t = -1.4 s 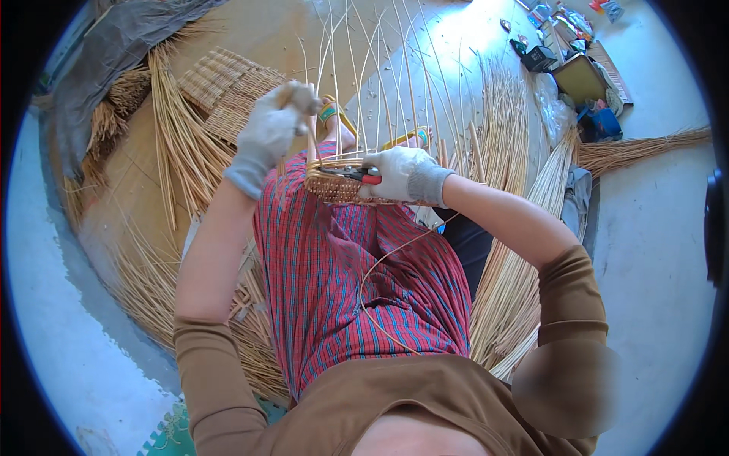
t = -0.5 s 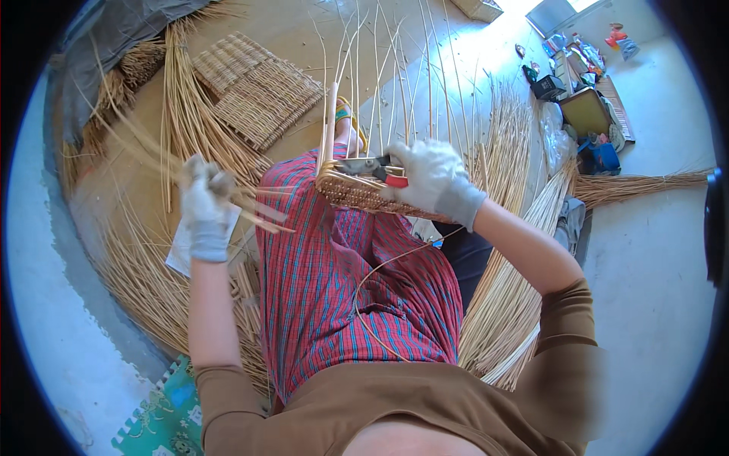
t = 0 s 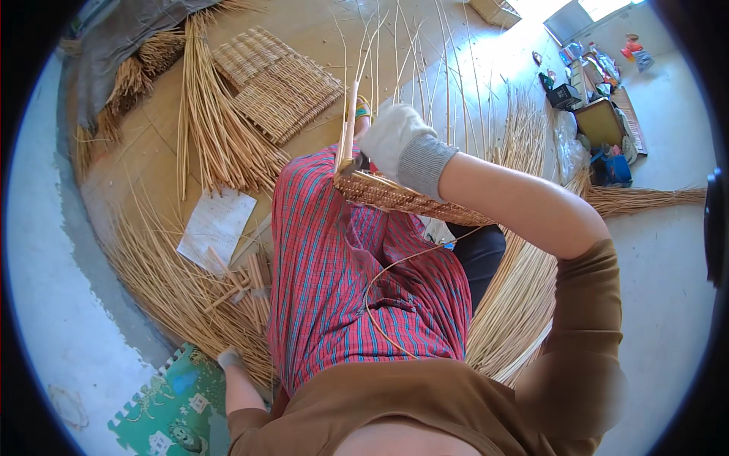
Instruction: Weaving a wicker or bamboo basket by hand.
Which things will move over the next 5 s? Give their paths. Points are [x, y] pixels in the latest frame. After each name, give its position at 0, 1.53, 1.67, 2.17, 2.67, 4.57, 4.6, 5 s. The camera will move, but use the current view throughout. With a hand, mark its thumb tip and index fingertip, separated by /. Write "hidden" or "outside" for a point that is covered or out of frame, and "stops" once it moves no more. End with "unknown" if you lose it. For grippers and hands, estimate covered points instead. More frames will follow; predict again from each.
partly woven wicker basket: [404, 199] [404, 199] [404, 199] [395, 189] [403, 186] [447, 235] stops
red-handled pruning shears: [364, 163] [249, 273] [287, 255] [503, 256] [450, 271] [467, 260] [464, 258] [458, 253]
bunch of thin wicker offcuts: hidden [188, 185] [156, 170] hidden hidden hidden hidden hidden
long thin wicker strand: [371, 283] [371, 283] [371, 283] [371, 283] [371, 283] [522, 343] [529, 341] [545, 341]
left hand: [222, 343]/[223, 342] [226, 258]/[221, 243] [200, 254]/[193, 244] [303, 211]/[295, 183] [436, 200]/[448, 180] [497, 306]/[519, 299] [500, 304]/[521, 296] [501, 299]/[526, 290]
right hand: [393, 160]/[394, 149] [258, 285]/[260, 263] [291, 266]/[299, 247] [481, 264]/[484, 264] [440, 273]/[441, 277] [474, 292]/[488, 264] [472, 290]/[487, 261] [467, 280]/[484, 264]

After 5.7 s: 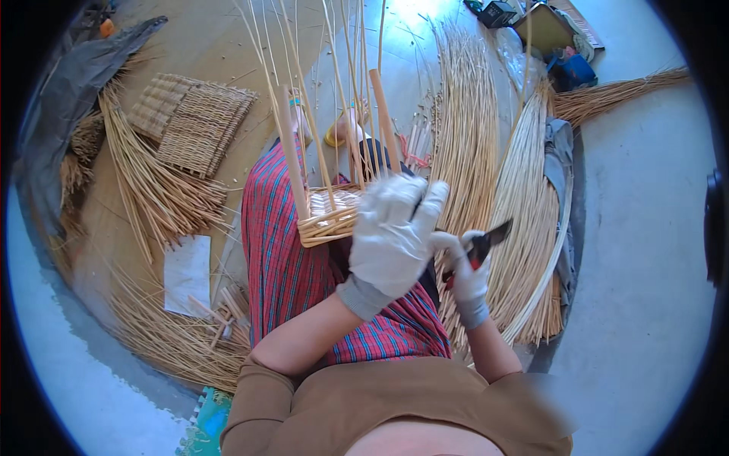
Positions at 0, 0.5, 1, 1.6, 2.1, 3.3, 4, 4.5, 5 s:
partly woven wicker basket: [345, 213] [296, 221] [317, 235] [356, 212] [370, 199] stops
red-handled pruning shears: [481, 246] [450, 220] [432, 179] [445, 200] [497, 238] [383, 222] [369, 216] [300, 208] [333, 242]
short wicker offcuts: hidden hidden hidden hidden [416, 233] [330, 199] [295, 155] [269, 170] [213, 219]
left hand: [451, 238]/[440, 185] [223, 270]/[216, 241] [227, 318]/[216, 307] [335, 240]/[309, 190] [370, 228]/[378, 216] [333, 200]/[328, 190] [308, 158]/[307, 143] [286, 180]/[287, 161] [170, 181]/[167, 165]
right hand: [453, 242]/[457, 241] [442, 219]/[445, 224] [417, 201]/[413, 195] [429, 219]/[427, 203] [481, 235]/[487, 224] [387, 243]/[399, 198] [376, 236]/[384, 205] [308, 232]/[317, 190] [346, 258]/[345, 231]

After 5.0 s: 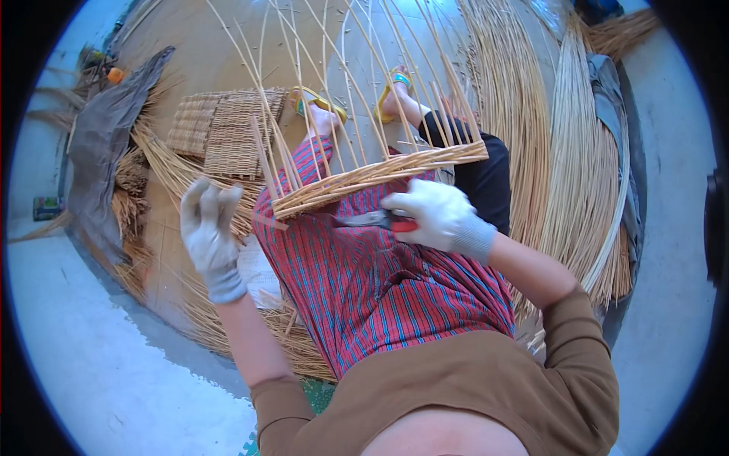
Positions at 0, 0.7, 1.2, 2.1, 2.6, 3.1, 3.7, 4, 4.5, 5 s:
partly woven wicker basket: [379, 174] [379, 174] [379, 174] [423, 163] [427, 123] [439, 215] [384, 142] [375, 143] [373, 128] [310, 128]
red-handled pruning shears: [384, 220] [496, 160] [486, 165] [498, 192] [491, 226] hidden hidden hidden hidden hidden
left hand: [213, 195]/[208, 181] [452, 99]/[432, 88] [449, 103]/[441, 100] [453, 163]/[466, 130] [401, 92]/[400, 58] [361, 294]/[212, 239] [288, 77]/[285, 55] [270, 87]/[283, 64] [259, 79]/[265, 59] [180, 158]/[195, 144]
right hand: [399, 234]/[395, 207] [497, 180]/[513, 148] [506, 181]/[505, 141] [496, 200]/[500, 196] [486, 224]/[505, 213] [545, 111]/[459, 104] [358, 72]/[378, 39] [357, 86]/[393, 53] [336, 68]/[356, 37] [435, 105]/[420, 100]

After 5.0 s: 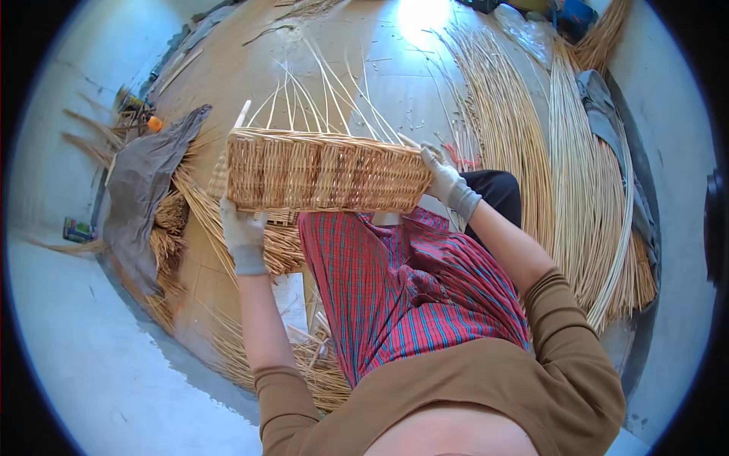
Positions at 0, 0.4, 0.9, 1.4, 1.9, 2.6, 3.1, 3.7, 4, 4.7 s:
partly woven wicker basket: [325, 173] [340, 143] [357, 144] [360, 146] [355, 144] [362, 154] [380, 199] [385, 190] [398, 193] [396, 191]
left hand: [221, 199]/[233, 190] [212, 137]/[232, 138] [237, 143]/[254, 143] [241, 161]/[259, 156] [247, 213]/[228, 196] [311, 269]/[303, 258] [299, 262]/[294, 255] [296, 222]/[304, 214] [312, 225]/[312, 212] [293, 215]/[262, 215]
right hand: [426, 149]/[416, 148] [430, 71]/[421, 66] [448, 74]/[439, 69] [438, 75]/[431, 72] [434, 155]/[440, 149] [538, 124]/[542, 115] [492, 154]/[474, 148] [492, 146]/[486, 142] [492, 156]/[490, 150] [473, 166]/[480, 164]

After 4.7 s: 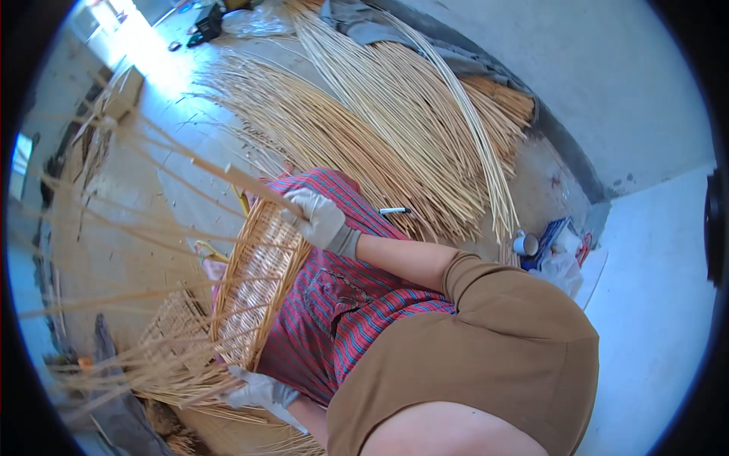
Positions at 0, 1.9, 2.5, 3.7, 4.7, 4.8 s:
partly woven wicker basket: [260, 279] [277, 265] [274, 272] [277, 269] [278, 266] [282, 263]
left hand: [228, 367]/[215, 385] [267, 311]/[250, 303] [254, 317]/[242, 308] [256, 318]/[240, 315] [259, 316]/[244, 313] [260, 315]/[245, 311]
right hand: [282, 216]/[287, 206] [303, 226]/[301, 200] [410, 192]/[421, 189] [396, 200]/[393, 195] [408, 194]/[417, 192] [408, 194]/[419, 192]

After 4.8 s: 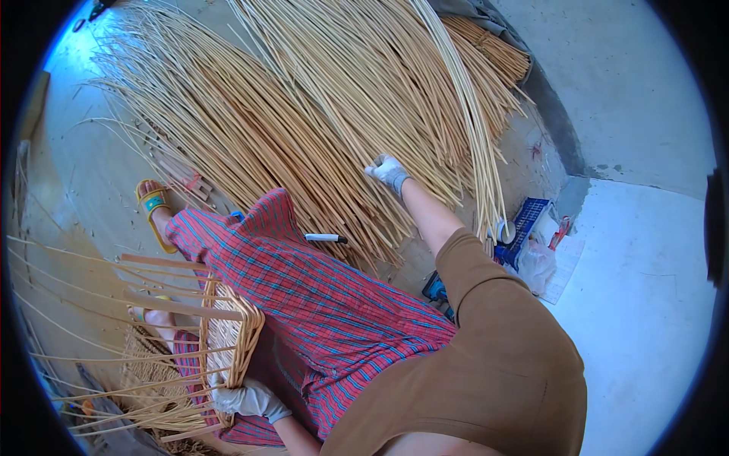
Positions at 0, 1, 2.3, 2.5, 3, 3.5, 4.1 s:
partly woven wicker basket: [230, 342] [232, 338] [226, 346] [224, 348] [251, 391] stops
handful of long wicker rods: hidden [341, 127] [344, 136] [336, 134] [289, 251] [143, 394] [254, 282]
left hand: [226, 377]/[211, 381] [228, 369]/[211, 377] [223, 375]/[208, 381] [223, 369]/[205, 376] [310, 376]/[299, 363] [326, 343]/[311, 330] [294, 305]/[303, 296]
right hand: [356, 172]/[368, 165] [351, 159]/[356, 153] [356, 161]/[346, 162] [355, 155]/[341, 161] [331, 300]/[315, 332] [236, 424]/[212, 391] [386, 228]/[390, 213]

